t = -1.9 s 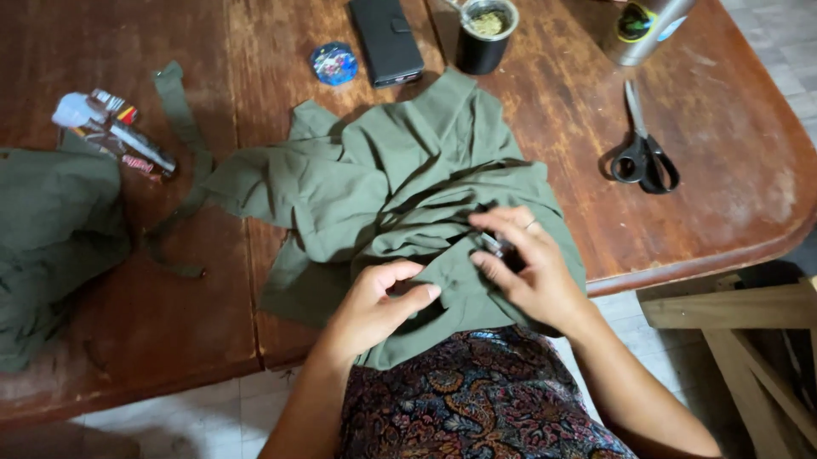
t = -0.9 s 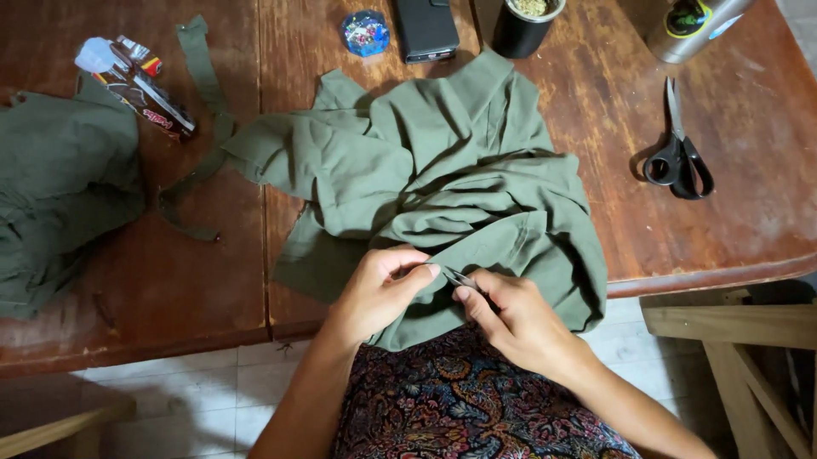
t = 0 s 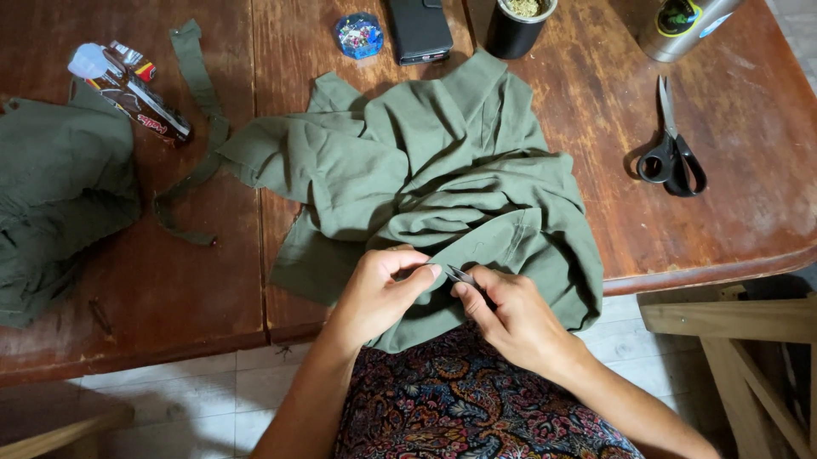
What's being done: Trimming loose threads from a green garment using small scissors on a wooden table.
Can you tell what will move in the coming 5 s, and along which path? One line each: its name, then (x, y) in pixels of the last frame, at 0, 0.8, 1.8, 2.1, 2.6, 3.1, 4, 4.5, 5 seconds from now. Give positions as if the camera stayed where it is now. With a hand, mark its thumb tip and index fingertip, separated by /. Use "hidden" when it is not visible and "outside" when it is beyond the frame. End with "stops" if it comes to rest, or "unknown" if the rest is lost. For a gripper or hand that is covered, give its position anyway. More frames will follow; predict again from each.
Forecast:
small metal thread snips: (465, 279) (464, 277) (464, 277) (464, 277) (464, 275) (470, 274) (481, 273) stops
left hand: (435, 272)/(439, 285) (436, 270)/(443, 278) (436, 271)/(441, 281) (436, 271)/(441, 282) (438, 271)/(441, 283) (457, 268)/(458, 278) (446, 264)/(453, 260) stops
right hand: (460, 285)/(470, 309) (461, 285)/(467, 301) (460, 286)/(466, 300) (460, 286)/(463, 296) (460, 280)/(463, 296) (479, 263)/(468, 297) (472, 275)/(478, 295) stops

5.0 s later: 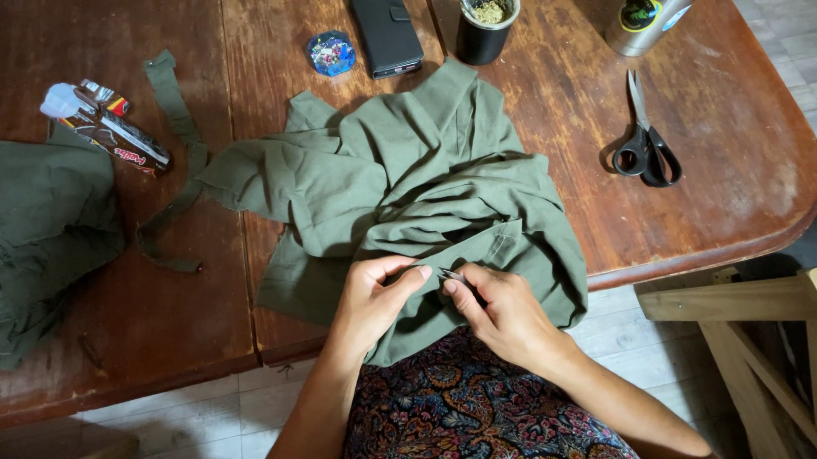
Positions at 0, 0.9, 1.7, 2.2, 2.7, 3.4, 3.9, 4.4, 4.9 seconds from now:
left hand: (426, 272)/(433, 265) (427, 269)/(432, 262) (429, 273)/(435, 264) (430, 273)/(436, 264) (433, 272)/(435, 263) (438, 263)/(434, 257) stops
right hand: (448, 282)/(459, 300) (449, 284)/(451, 293) (450, 281)/(454, 293) (449, 281)/(455, 294) (449, 283)/(452, 293) (451, 281)/(451, 286) stops

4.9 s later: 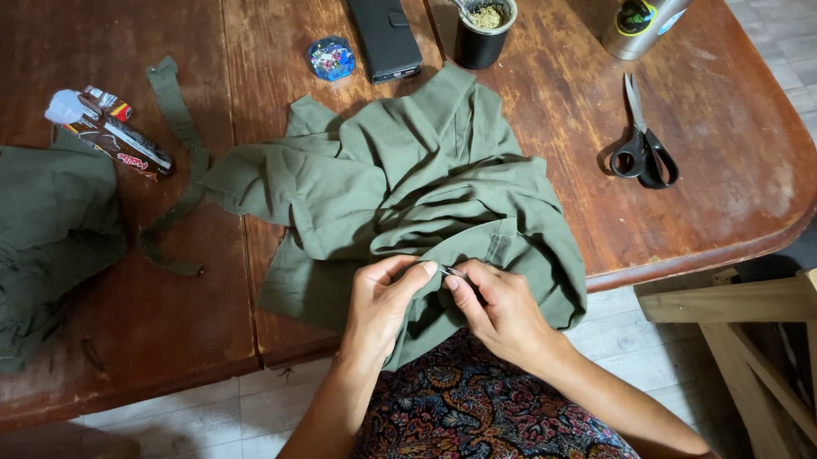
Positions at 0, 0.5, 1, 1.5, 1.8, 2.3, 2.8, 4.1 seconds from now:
small metal thread snips: (456, 274) (453, 278) (466, 276) (464, 278) (464, 277) (458, 281) (491, 300) (508, 283)
left hand: (442, 266)/(440, 258) (441, 265)/(440, 257) (439, 269)/(434, 259) (439, 269)/(436, 259) (438, 271)/(436, 262) (442, 270)/(440, 261) (433, 269)/(434, 267) (426, 259)/(428, 257)
right hand: (452, 280)/(450, 286) (449, 281)/(448, 288) (453, 276)/(459, 298) (450, 277)/(458, 298) (450, 278)/(459, 296) (449, 284)/(453, 297) (442, 317)/(459, 297) (471, 279)/(462, 290)

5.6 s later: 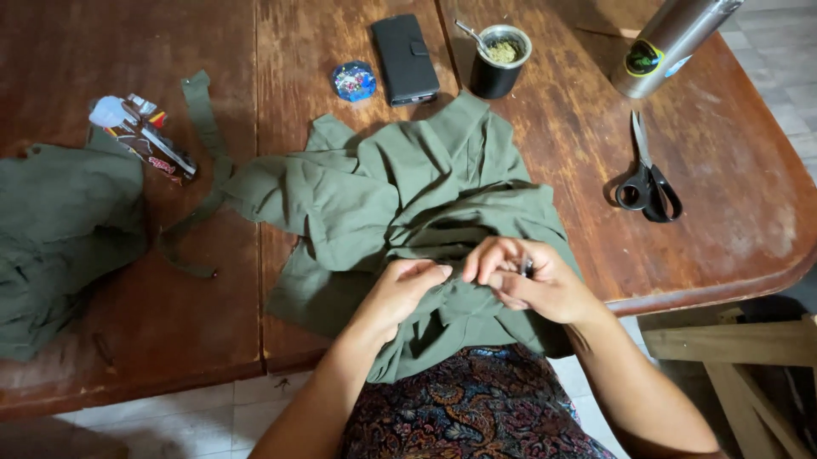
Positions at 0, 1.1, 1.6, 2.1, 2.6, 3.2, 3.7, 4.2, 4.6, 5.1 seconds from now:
small metal thread snips: (525, 268) (499, 284) (517, 262) (517, 260) (526, 246) (554, 236) (528, 200) (525, 268) (521, 274) (556, 242)
left hand: (448, 270)/(449, 277) (448, 259)/(438, 281) (455, 284)/(447, 285) (466, 269)/(459, 275) (432, 278)/(428, 260) (419, 299)/(419, 281) (448, 283)/(448, 267) (469, 270)/(470, 258) (469, 257)/(478, 258) (464, 258)/(472, 262)
right hand: (485, 277)/(480, 282) (463, 308)/(479, 276) (476, 278)/(478, 276) (474, 269)/(472, 275) (493, 247)/(493, 245) (514, 246)/(516, 238) (502, 231)/(503, 201) (490, 266)/(486, 250) (487, 271)/(486, 257) (521, 241)/(521, 240)

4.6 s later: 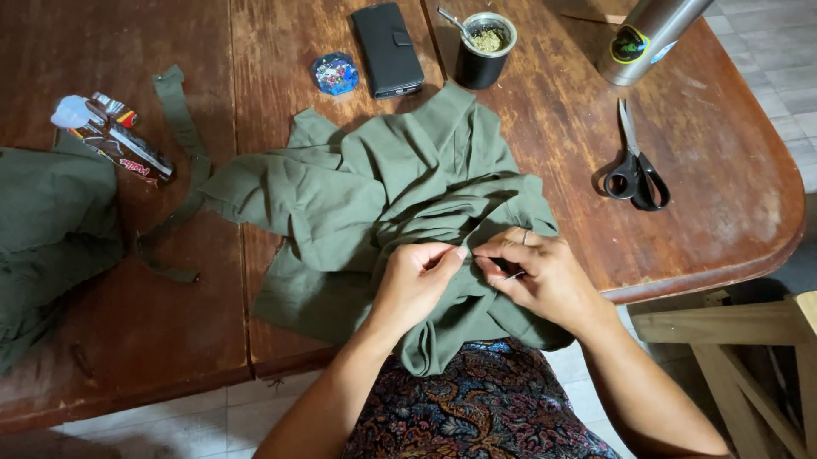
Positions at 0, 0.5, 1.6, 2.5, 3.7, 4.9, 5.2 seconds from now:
small metal thread snips: (512, 272) (548, 238) (513, 237) (502, 232) (490, 221) (528, 193) (537, 190)
left hand: (459, 254)/(469, 256) (454, 256)/(463, 259) (466, 265)/(449, 277) (451, 234)/(457, 256) (421, 280)/(409, 268) (385, 301)/(372, 279) (388, 299)/(333, 311)
right hand: (478, 270)/(476, 255) (511, 237)/(512, 237) (481, 238)/(485, 237) (482, 240)/(476, 250) (472, 231)/(466, 234) (491, 216)/(494, 219) (489, 213)/(489, 182)

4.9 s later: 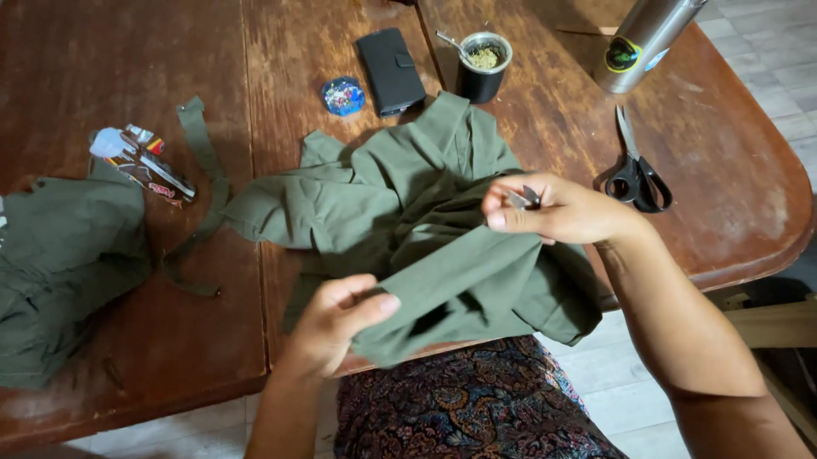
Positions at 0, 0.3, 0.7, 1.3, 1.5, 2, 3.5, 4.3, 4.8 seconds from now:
small metal thread snips: (525, 199) (534, 196) (527, 219) (536, 248) (538, 242) (528, 215) (492, 287) (500, 288) (500, 300)
left hand: (395, 306)/(383, 287) (397, 305)/(346, 317) (427, 304)/(401, 282) (462, 272)/(452, 256) (469, 296)/(456, 270) (449, 279)/(446, 265) (461, 277)/(465, 272) (454, 275)/(459, 284) (460, 282)/(460, 296)
right hand: (491, 222)/(494, 225) (490, 219)/(489, 191) (488, 247)/(485, 206) (508, 262)/(508, 241) (510, 258)/(516, 252) (518, 224)/(512, 226) (486, 291)/(495, 312) (466, 298)/(469, 271) (476, 302)/(471, 297)

